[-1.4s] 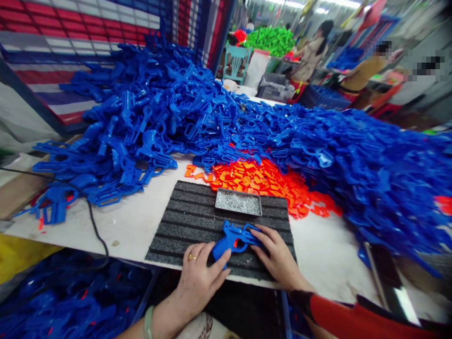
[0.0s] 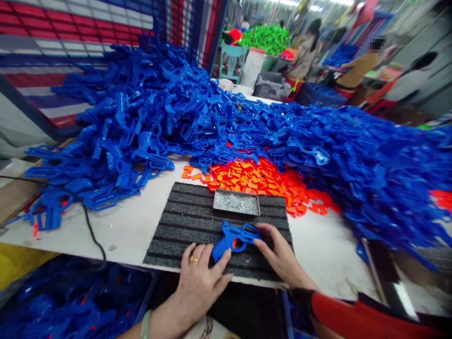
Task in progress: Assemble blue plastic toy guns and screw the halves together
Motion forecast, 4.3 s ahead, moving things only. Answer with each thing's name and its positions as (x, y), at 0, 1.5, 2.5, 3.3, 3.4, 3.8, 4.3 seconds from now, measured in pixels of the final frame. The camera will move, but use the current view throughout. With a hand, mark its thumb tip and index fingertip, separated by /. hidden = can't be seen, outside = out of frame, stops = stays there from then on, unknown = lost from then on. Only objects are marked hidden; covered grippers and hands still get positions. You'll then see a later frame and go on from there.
left hand: (228, 268)/(231, 251) (229, 192)/(233, 193) (210, 264)/(205, 275) (212, 255)/(209, 257) (212, 256)/(211, 259) (214, 258)/(219, 258) (212, 248)/(219, 239)
right hand: (255, 239)/(255, 225) (242, 204)/(238, 204) (228, 249)/(222, 246) (240, 206)/(237, 201) (239, 205)/(239, 202) stops

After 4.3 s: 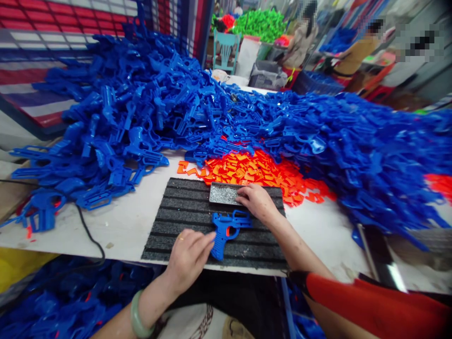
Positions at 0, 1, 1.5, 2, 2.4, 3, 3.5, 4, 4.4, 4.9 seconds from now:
left hand: (209, 241)/(215, 231) (228, 185)/(227, 190) (220, 206)/(223, 200) (212, 225)/(214, 221) (210, 220)/(208, 219) (215, 217)/(218, 217) (217, 197)/(217, 199) (223, 190)/(220, 193) (225, 186)/(221, 192) (227, 214)/(225, 219)
right hand: (237, 197)/(238, 195) (241, 193)/(236, 191) (241, 217)/(239, 217) (237, 218)/(234, 218) (246, 203)/(240, 201) (241, 192)/(240, 195) (248, 187)/(242, 185) (259, 211)/(257, 209) (252, 217)/(249, 219) (254, 217)/(250, 215)

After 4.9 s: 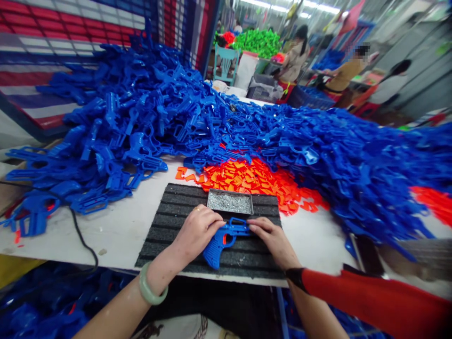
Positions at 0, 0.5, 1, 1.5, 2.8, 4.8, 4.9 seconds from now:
blue toy gun with orange trigger: (222, 237) (227, 231) (229, 230) (229, 230) (221, 237) stops
red electric screwdriver: (374, 299) (382, 285) (315, 223) (332, 245) (303, 239) (305, 263) (301, 268)
left hand: (224, 222)/(222, 227) (233, 243)/(232, 244) (236, 241)/(235, 243) (234, 242)/(234, 244) (219, 264)/(225, 247) stops
right hand: (251, 225)/(247, 223) (304, 259)/(330, 236) (276, 212)/(284, 210) (280, 225)/(294, 216) (260, 228)/(269, 222) (247, 243)/(257, 232) (249, 251)/(260, 241)

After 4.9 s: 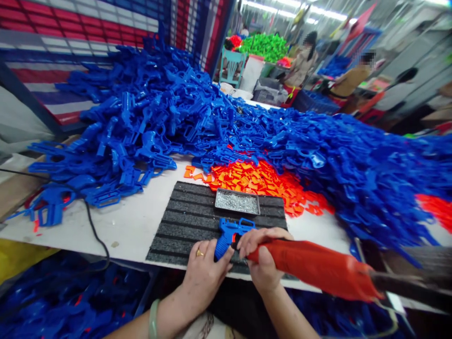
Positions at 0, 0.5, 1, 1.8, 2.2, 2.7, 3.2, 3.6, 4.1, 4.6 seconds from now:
red electric screwdriver: (314, 264) (304, 274) (299, 280) (291, 290) (290, 289) (355, 285) (362, 283) (360, 285) (373, 299) (373, 299)
blue toy gun half, cover shell: hidden hidden hidden hidden hidden hidden hidden hidden (249, 155) (254, 163)
left hand: (227, 261)/(234, 246) (228, 260)/(233, 247) (228, 261)/(232, 246) (225, 259)/(229, 247) (227, 260)/(229, 248) (217, 266)/(225, 249) unknown
right hand: (263, 246)/(273, 237) (249, 250)/(260, 241) unknown

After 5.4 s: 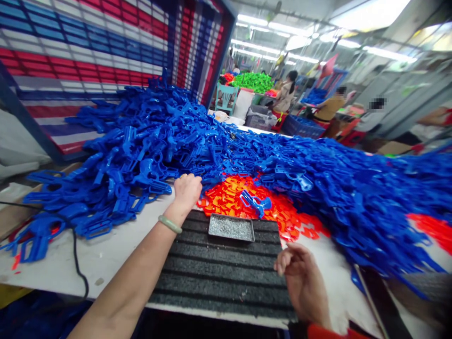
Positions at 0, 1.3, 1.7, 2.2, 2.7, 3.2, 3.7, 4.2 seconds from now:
blue toy gun half, hollow shell: (197, 185) (214, 269) (215, 263) (219, 275) (216, 259) stops
orange plastic trigger: hidden (286, 237) (283, 236) (229, 255) (217, 270) stops
left hand: (198, 183)/(200, 184) (206, 294)/(214, 261) (209, 289)/(211, 264) (230, 254)/(230, 252) (217, 278)/(224, 267) (216, 276)/(221, 267) stops
right hand: (306, 253)/(290, 246) (284, 238)/(282, 234) (283, 237)/(278, 232) (232, 260)/(236, 253) (227, 268)/(223, 265) (224, 266)/(221, 265) stops

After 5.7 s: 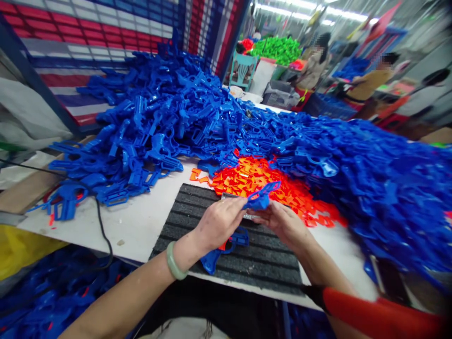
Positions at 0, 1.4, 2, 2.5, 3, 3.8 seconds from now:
blue toy gun half, cover shell: (260, 198) (221, 240) (221, 239) (220, 239) (226, 244) (227, 238)
left hand: (246, 213)/(251, 200) (213, 269)/(213, 249) (212, 268)/(213, 249) (213, 269)/(213, 249) (206, 267)/(211, 248) (215, 249)/(216, 237)
right hand: (270, 204)/(258, 204) (242, 244)/(234, 229) (242, 243)/(237, 229) (241, 236)/(241, 226) (243, 246)/(248, 240) (249, 233)/(250, 223)

